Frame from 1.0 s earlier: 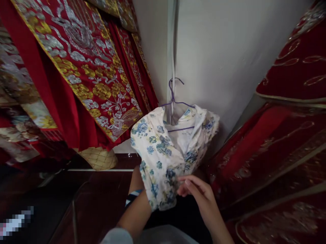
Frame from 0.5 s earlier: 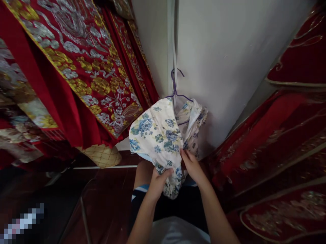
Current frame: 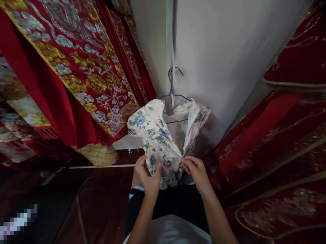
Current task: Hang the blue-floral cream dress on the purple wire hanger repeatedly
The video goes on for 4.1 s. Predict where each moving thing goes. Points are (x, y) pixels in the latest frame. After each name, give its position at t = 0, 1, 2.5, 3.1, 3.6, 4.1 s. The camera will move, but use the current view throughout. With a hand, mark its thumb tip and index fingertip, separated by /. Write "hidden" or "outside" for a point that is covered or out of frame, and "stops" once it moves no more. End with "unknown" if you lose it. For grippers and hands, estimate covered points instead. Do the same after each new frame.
blue-floral cream dress: (167, 142) (175, 138) (194, 155) (183, 174) (165, 149) (173, 150)
left hand: (160, 163)/(148, 155) (171, 135)/(171, 124) (194, 161)/(196, 163) (167, 171)/(160, 179) (131, 144)/(135, 145) (141, 124)/(146, 119)
right hand: (182, 158)/(183, 167) (176, 113)/(176, 119) (195, 152)/(183, 160) (189, 162)/(185, 164) (182, 122)/(178, 121) (194, 125)/(191, 128)

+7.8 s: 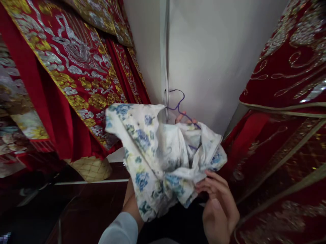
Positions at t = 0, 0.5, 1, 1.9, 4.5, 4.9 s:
blue-floral cream dress: (163, 156) (163, 152) (163, 150) (163, 149) (172, 151) (180, 158)
right hand: (215, 197)/(207, 181) (195, 190)/(188, 186) (172, 176)/(172, 174) (174, 172)/(173, 180) (176, 160)/(177, 168) (190, 165)/(191, 173)

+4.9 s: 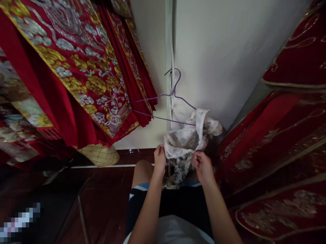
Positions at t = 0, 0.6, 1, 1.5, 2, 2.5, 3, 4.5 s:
blue-floral cream dress: (186, 146) (176, 179) (184, 164) (166, 150) (171, 149) (173, 147) (176, 142) (177, 138)
purple wire hanger: (172, 102) (172, 102) (172, 102) (172, 102) (187, 98) (188, 98) (179, 98) (176, 96)
left hand: (165, 145)/(166, 146) (182, 147)/(185, 150) (173, 176)/(170, 182) (146, 162)/(145, 160) (137, 138)/(143, 131) (149, 123)/(151, 125) (152, 112)/(156, 110) (156, 132)/(151, 124)
right hand: (196, 152)/(197, 160) (182, 158)/(169, 163) (186, 154)/(186, 152) (178, 121)/(176, 120) (197, 132)/(192, 130) (193, 135)/(190, 134) (208, 120)/(223, 99) (215, 114)/(206, 118)

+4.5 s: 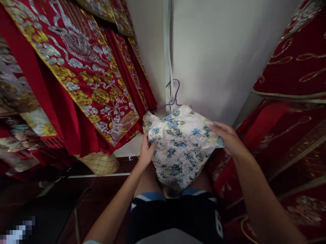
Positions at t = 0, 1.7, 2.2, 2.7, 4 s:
blue-floral cream dress: (177, 146) hidden hidden (167, 146) (164, 147)
purple wire hanger: (175, 105) hidden hidden (170, 112) (170, 112)
right hand: (212, 122)/(205, 126) (202, 193)/(187, 192) (192, 192)/(181, 192) (187, 178)/(183, 182) (177, 158)/(181, 166)

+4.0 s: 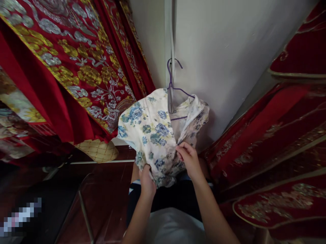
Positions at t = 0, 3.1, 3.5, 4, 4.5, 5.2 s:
blue-floral cream dress: (163, 136) (175, 140) (191, 147) (193, 164) (162, 142) (171, 144)
right hand: (175, 147)/(179, 154) (180, 153)/(183, 158) (186, 149)/(181, 150) (200, 152)/(197, 145) (180, 113)/(179, 114) (190, 120)/(193, 123)

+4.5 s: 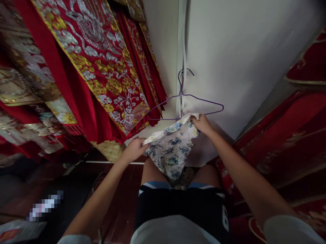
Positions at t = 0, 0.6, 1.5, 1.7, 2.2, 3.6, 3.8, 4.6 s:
blue-floral cream dress: (172, 146) (182, 148) (189, 137) (195, 138) (188, 139) (172, 158) (187, 138) (181, 137)
purple wire hanger: (181, 102) (189, 101) (182, 101) (182, 99) (183, 100) (180, 126) (204, 99) (182, 98)
left hand: (151, 146)/(146, 149) (156, 126)/(159, 120) (155, 109)/(158, 106) (153, 108)/(153, 112) (150, 110)/(148, 111) (174, 136)/(171, 124) (157, 136)/(165, 134) (170, 153)/(166, 146)
right hand: (191, 117)/(189, 119) (201, 125)/(204, 128) (226, 114)/(229, 117) unknown

